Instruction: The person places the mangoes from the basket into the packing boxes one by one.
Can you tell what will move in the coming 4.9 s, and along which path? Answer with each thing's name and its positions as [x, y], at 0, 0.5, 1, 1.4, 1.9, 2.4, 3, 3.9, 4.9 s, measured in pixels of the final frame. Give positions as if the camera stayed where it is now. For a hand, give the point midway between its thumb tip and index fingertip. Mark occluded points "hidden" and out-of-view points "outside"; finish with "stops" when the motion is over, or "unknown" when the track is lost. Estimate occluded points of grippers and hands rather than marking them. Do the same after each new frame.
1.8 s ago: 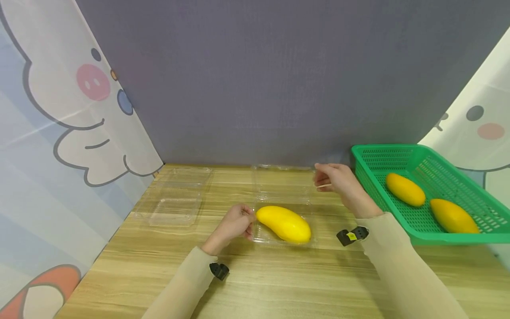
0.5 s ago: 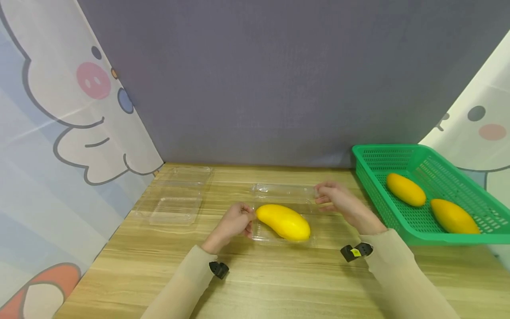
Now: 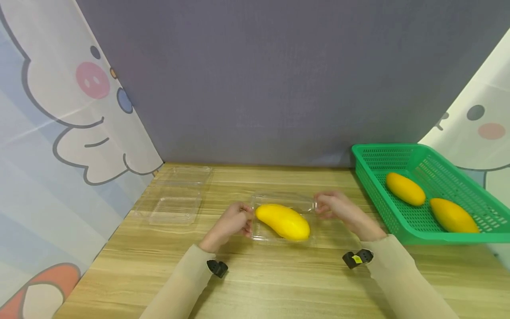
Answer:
right hand: [317, 202] [315, 211] [314, 212] [314, 212] [312, 213] [312, 213] [313, 213] [314, 216] [317, 242]

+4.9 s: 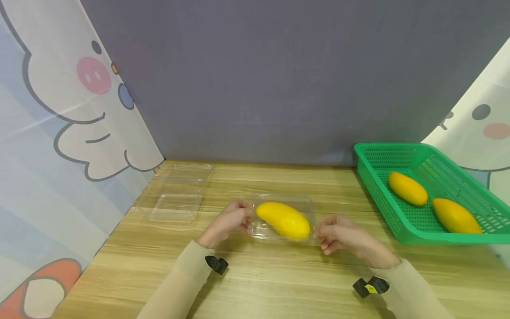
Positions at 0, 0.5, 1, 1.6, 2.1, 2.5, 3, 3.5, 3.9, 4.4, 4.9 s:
right hand: [318, 240] [316, 246] [317, 245] [317, 243] [316, 240] [314, 237] [314, 234] [314, 233] [314, 233] [314, 235] [314, 214]

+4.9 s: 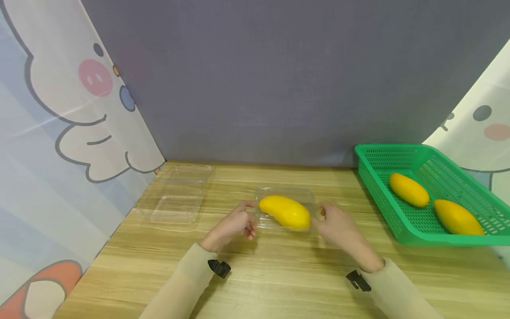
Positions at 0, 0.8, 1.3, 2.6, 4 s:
clear plastic clamshell box: [285, 211] [288, 210] [288, 210] [295, 206] [308, 197]
yellow mango: [285, 212] [285, 211] [285, 211] [293, 206] [304, 197]
left hand: [255, 216] [259, 218] [261, 219] [238, 209] [181, 191]
right hand: [315, 215] [275, 211] [274, 211] [284, 208] [298, 199]

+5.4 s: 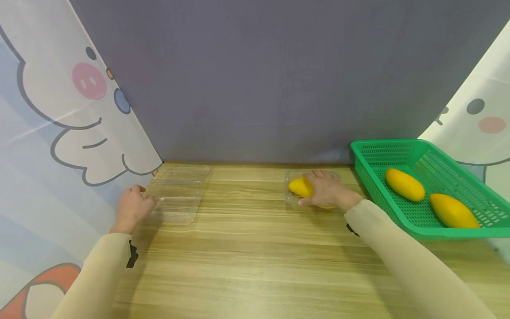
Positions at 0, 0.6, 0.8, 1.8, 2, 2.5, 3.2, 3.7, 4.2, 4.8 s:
clear plastic clamshell box: [312, 191] [314, 187] [316, 185] [319, 183] stops
yellow mango: [308, 189] [310, 186] [312, 185] [315, 183] [316, 182] [315, 182] [321, 182] stops
clear plastic clamshell box: [178, 196] [178, 196] [179, 196] [184, 195] [188, 195] [197, 196] [206, 197] [212, 199] [218, 201] [224, 202]
left hand: [139, 194] [139, 198] [139, 198] [148, 198] [153, 198] [162, 198] [171, 200] [176, 202] [182, 203] [188, 204]
right hand: [303, 189] [306, 187] [307, 186] [311, 183] [311, 183] [311, 181] [317, 180] [325, 175] [340, 164] [361, 161]

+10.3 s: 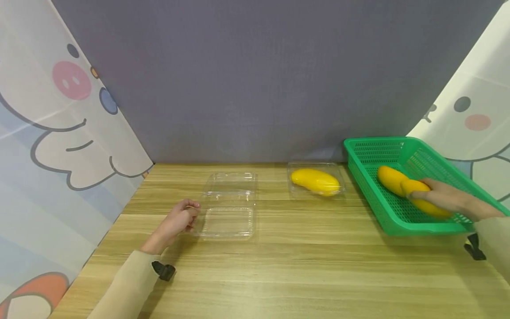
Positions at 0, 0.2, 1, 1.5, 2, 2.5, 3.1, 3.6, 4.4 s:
clear plastic clamshell box: [229, 206] [229, 206] [233, 206] [236, 207] [239, 207] [242, 208] [246, 208] stops
yellow mango: hidden [425, 197] [416, 191] [410, 186] [403, 180] [398, 175] [386, 173] [374, 175] [353, 188]
left hand: [194, 212] [194, 212] [198, 212] [201, 213] [204, 213] [208, 213] [212, 214] stops

